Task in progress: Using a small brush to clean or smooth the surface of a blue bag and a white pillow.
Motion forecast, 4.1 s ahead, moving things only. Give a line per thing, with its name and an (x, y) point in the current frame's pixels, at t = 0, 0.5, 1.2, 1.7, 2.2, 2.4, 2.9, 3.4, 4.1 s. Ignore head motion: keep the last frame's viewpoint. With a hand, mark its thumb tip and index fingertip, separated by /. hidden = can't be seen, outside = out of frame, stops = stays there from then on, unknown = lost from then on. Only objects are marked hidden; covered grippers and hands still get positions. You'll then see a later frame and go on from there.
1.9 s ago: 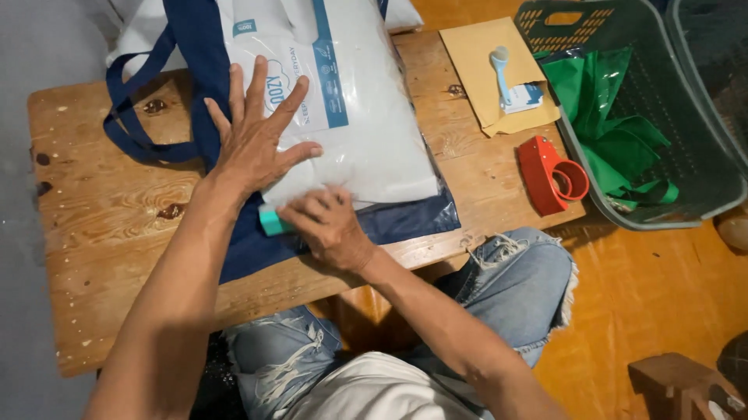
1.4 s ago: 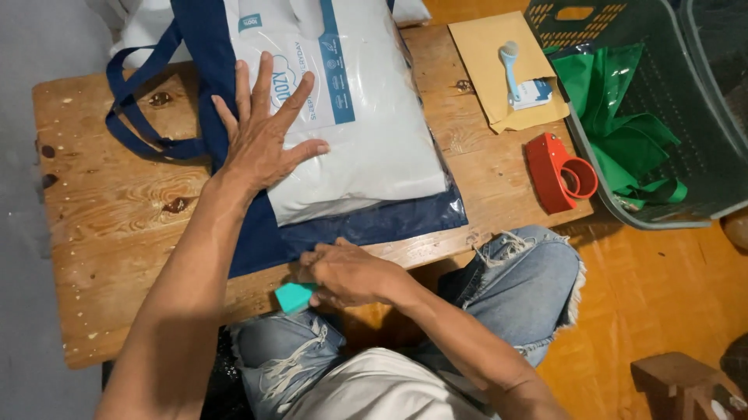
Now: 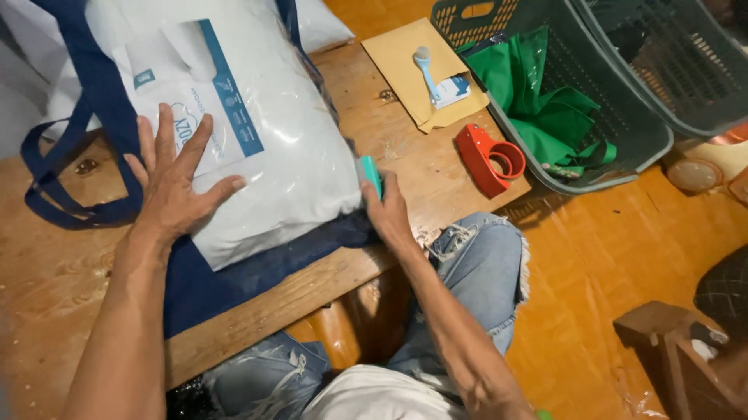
teal cleaning brush: (369, 177) (268, 308) (365, 164) (276, 217) (265, 217) (402, 252) (418, 240) (433, 229) (406, 224)
blue bag containing white pillow: (216, 128) (208, 159) (212, 163) (206, 155) (53, 182) (185, 216) (238, 205) (199, 159) (221, 183)
left hand: (242, 187)/(211, 123) (251, 203)/(176, 134) (175, 205)/(90, 176) (105, 242)/(117, 233) (8, 279)/(20, 305) (241, 308)/(262, 265) (329, 299)/(350, 270) (301, 242)/(310, 235) (303, 327)/(281, 308)
right hand: (367, 186)/(374, 176) (269, 330)/(272, 287) (366, 159)/(365, 144) (270, 216)/(274, 182) (273, 213)/(250, 185) (385, 207)/(359, 166) (466, 223)/(457, 215) (379, 246)/(415, 217) (382, 239)/(403, 227)

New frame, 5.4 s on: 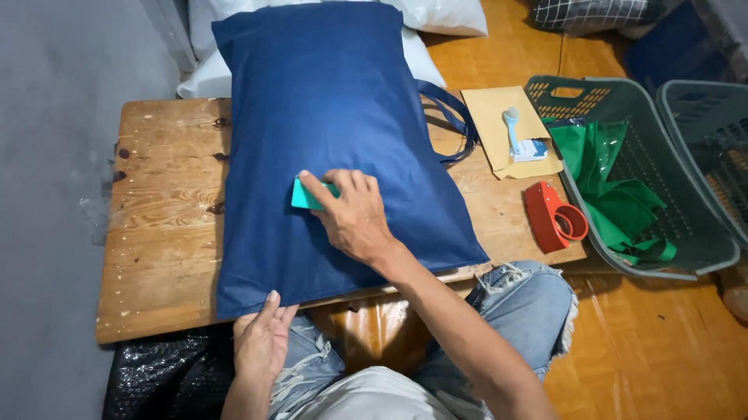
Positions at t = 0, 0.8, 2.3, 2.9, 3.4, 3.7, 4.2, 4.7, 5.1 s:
teal cleaning brush: (316, 194) (322, 221) (372, 254) (401, 215) (434, 277) (445, 233) (455, 224) (481, 238) (477, 220)
blue bag containing white pillow: (333, 157) (336, 140) (335, 142) (335, 143) (340, 139) (347, 132) (358, 138) (358, 146) (356, 138)
left hand: (273, 297)/(272, 308) (354, 155)/(349, 114) (370, 176)/(356, 124) (395, 175)/(380, 121) (404, 185)/(385, 121) (408, 186)/(388, 119) (412, 188)/(387, 121) (408, 189)/(382, 121) (408, 180)/(383, 116)
right hand: (313, 206)/(304, 175) (327, 224)/(305, 209) (386, 263)/(366, 242) (414, 224)/(397, 208) (445, 284)/(433, 264) (445, 251)/(462, 216) (443, 230)/(457, 203) (471, 247)/(480, 222) (467, 232)/(497, 209)

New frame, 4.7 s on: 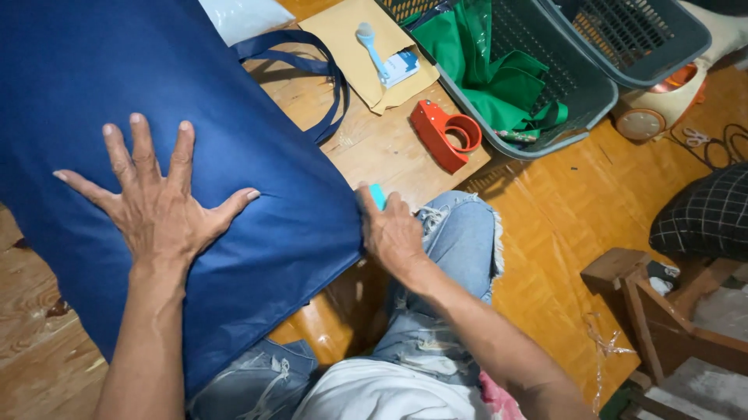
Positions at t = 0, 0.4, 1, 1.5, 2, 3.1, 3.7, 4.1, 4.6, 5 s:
teal cleaning brush: (375, 198) (352, 196) (268, 221) (290, 220) (317, 215) (210, 324) (126, 321) (186, 368) (71, 333) (107, 372)
blue bag containing white pillow: (164, 175) (141, 174) (134, 165) (152, 178) (170, 148) (167, 168) (163, 173) (168, 175) (156, 174) (145, 172)
left hand: (256, 198)/(184, 122) (243, 195)/(168, 123) (176, 240)/(39, 221) (135, 292)/(65, 292) (154, 251)/(86, 228) (169, 385)/(147, 385) (172, 384)/(165, 381) (159, 390)/(165, 389) (168, 389)/(173, 383) (154, 397)/(168, 385)
right hand: (370, 213)/(368, 183) (347, 215)/(368, 173) (269, 240)/(273, 193) (288, 239)/(293, 179) (303, 222)/(318, 173) (234, 331)/(202, 315) (150, 327)/(115, 314) (209, 375)/(180, 356) (97, 342)/(54, 327) (133, 376)/(101, 354)

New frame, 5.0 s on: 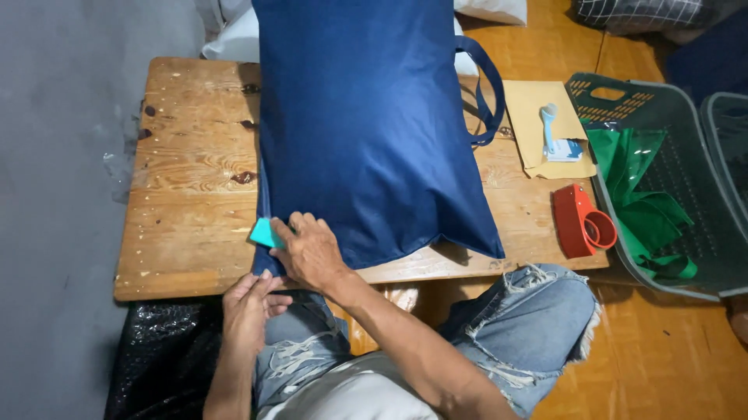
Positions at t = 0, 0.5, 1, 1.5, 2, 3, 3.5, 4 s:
teal cleaning brush: (268, 234) (268, 262) (250, 247) (267, 308) (293, 209) (348, 198) (349, 254) (391, 191)
blue bag containing white pillow: (365, 123) (368, 124) (368, 126) (364, 125) (368, 127) stops
left hand: (266, 277)/(274, 276) (273, 205)/(280, 189) (269, 219)/(269, 194) (266, 219)/(267, 200) (264, 204)/(268, 189) (384, 131)/(391, 119) (394, 152)/(395, 115) (404, 149)/(399, 111)
right hand: (277, 249)/(274, 220) (278, 281)/(267, 253) (261, 269)/(252, 237) (277, 314)/(280, 296) (298, 228)/(291, 205) (357, 209)/(347, 188) (358, 272)/(349, 244) (398, 201)/(395, 182)

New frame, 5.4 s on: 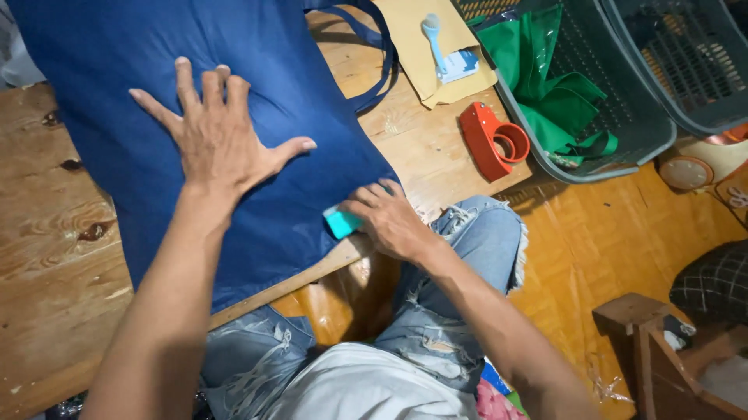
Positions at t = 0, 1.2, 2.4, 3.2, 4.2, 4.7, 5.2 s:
teal cleaning brush: (345, 219) (401, 181) (398, 93) (342, 60) (357, 67) (335, 57) (342, 78)
blue bag containing white pillow: (210, 123) (240, 99) (252, 84) (253, 74) (255, 83) stops
left hand: (313, 144)/(244, 88) (329, 150)/(281, 59) (326, 161)/(279, 73) (325, 167)/(280, 76) (322, 167)/(284, 80) (321, 168)/(280, 81) (322, 168)/(287, 81)
right hand: (358, 230)/(343, 209) (393, 190)/(404, 158) (393, 102)/(402, 83) (355, 72)/(354, 46) (363, 67)/(359, 53) (341, 58)/(335, 48) (330, 91)/(342, 54)

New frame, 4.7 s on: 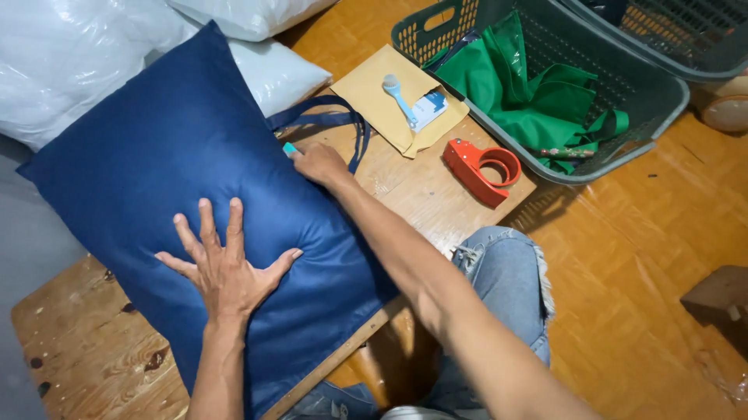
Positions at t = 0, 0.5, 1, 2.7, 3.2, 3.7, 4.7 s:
teal cleaning brush: (291, 150) (287, 179) (359, 182) (378, 363) outside (288, 199) (286, 213)
blue bag containing white pillow: (210, 216) (212, 216) (212, 216) (233, 298) (223, 308) (214, 317) (214, 301)
left hand: (300, 258)/(238, 200) (300, 259)/(243, 199) (300, 261)/(239, 199) outside unknown
right hand: (295, 151)/(291, 142) (281, 194)/(279, 161) (356, 194)/(365, 166) (377, 383)/(383, 327) outside (286, 211)/(301, 166) (284, 226)/(285, 187)

